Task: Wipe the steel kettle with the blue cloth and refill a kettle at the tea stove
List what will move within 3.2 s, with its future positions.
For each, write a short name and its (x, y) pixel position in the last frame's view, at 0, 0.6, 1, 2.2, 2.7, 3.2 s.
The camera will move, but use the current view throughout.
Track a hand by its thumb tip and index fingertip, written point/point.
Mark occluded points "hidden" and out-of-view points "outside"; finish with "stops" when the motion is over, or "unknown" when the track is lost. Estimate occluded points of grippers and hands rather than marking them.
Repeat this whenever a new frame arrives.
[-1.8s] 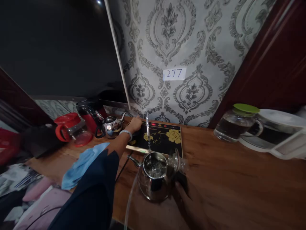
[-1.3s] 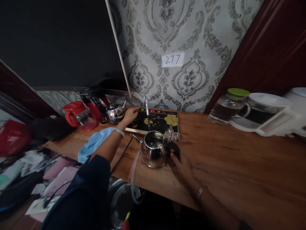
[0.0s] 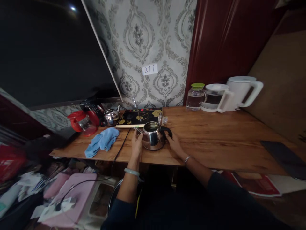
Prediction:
left hand: (143, 132)/(142, 128) (145, 140)/(140, 133) (145, 141)/(140, 133) (152, 142)/(144, 132) (125, 136)/(115, 129) (103, 144)/(101, 143)
right hand: (165, 133)/(163, 132) (171, 126)/(172, 117) (164, 119)/(163, 111) (156, 129)/(152, 121) (170, 135)/(169, 126) (168, 135)/(165, 133)

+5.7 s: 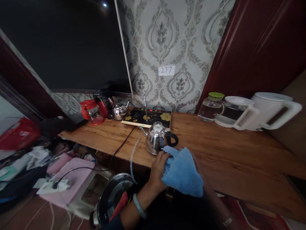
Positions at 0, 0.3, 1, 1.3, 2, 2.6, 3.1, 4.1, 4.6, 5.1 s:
blue cloth: (182, 171) (192, 174) (174, 131) (178, 137) (158, 123) (167, 124) (189, 146) (144, 130) (149, 148) (159, 145)
left hand: (173, 167)/(174, 158) (186, 175)/(185, 153) (159, 146)/(146, 135) (159, 146)/(146, 135) (158, 147)/(146, 136) (158, 143)/(145, 133) (158, 143)/(146, 132) (146, 133)/(139, 124) (151, 153)/(147, 144) (168, 156)/(170, 145)

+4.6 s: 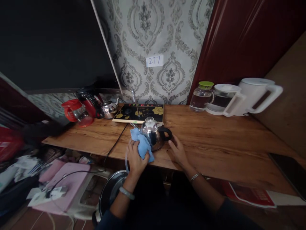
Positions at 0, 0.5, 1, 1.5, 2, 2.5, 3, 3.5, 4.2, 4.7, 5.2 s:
steel kettle with clear lid knob: (152, 135) (152, 135) (152, 135) (152, 135) (152, 135) (152, 135) (152, 135) (152, 135) (151, 136) (155, 136) (176, 138)
blue cloth: (142, 144) (152, 141) (135, 149) (105, 132) (103, 134) stops
left hand: (146, 150)/(140, 141) (162, 150)/(164, 140) (134, 153)/(131, 141) (108, 133)/(102, 124) (114, 154)/(116, 153) (117, 165)/(117, 168) (115, 166)/(116, 169) (116, 175)/(119, 176) (143, 146)/(136, 135) (156, 146)/(145, 132) unknown
right hand: (168, 140)/(167, 134) (170, 139)/(168, 135) (168, 140)/(166, 136) (168, 141)/(168, 136) (171, 144)/(171, 139) (172, 145)/(172, 139) (172, 146)/(172, 140) (173, 144)/(173, 140) (159, 129)/(166, 135) (167, 131)/(171, 137) (190, 132)/(190, 139)

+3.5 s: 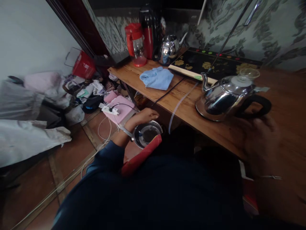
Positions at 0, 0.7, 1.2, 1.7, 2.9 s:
steel kettle with clear lid knob: (227, 99) (225, 96) (226, 99) (274, 114) outside
left hand: (157, 118)/(158, 120) (199, 104)/(195, 89) (215, 112)/(207, 89) unknown
right hand: (251, 120)/(254, 115) (257, 88)/(250, 104) (270, 97)/(261, 110) outside/(305, 127) unknown

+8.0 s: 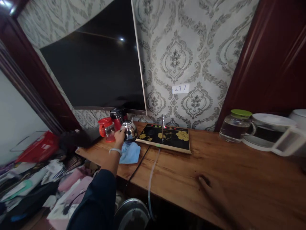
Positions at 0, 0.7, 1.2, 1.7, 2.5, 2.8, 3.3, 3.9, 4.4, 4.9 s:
steel kettle with black lid knob: (129, 131) (145, 169) (177, 175) (176, 169) (181, 166) (180, 166) (180, 167) stops
left hand: (126, 127)/(125, 132) (134, 169)/(129, 178) (169, 176)/(168, 180) unknown
right hand: (199, 177)/(195, 178) (200, 177)/(196, 178) (198, 186)/(194, 179) (192, 182)/(189, 167) (184, 195)/(178, 191) (183, 194)/(178, 191) (191, 187)/(188, 185) (200, 171)/(199, 163) (193, 161)/(190, 157) (196, 166)/(193, 162)

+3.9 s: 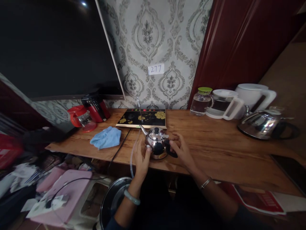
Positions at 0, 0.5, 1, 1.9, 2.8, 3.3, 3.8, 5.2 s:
steel kettle with black lid knob: (157, 144) (156, 143) (157, 143) (149, 140) (147, 142) stops
right hand: (169, 140)/(170, 135) (165, 134)/(164, 132) (167, 137)/(166, 135) (159, 130)/(158, 132) (161, 133)/(159, 136) (160, 133)/(159, 138) (160, 133)/(158, 136) (159, 132)/(157, 135)

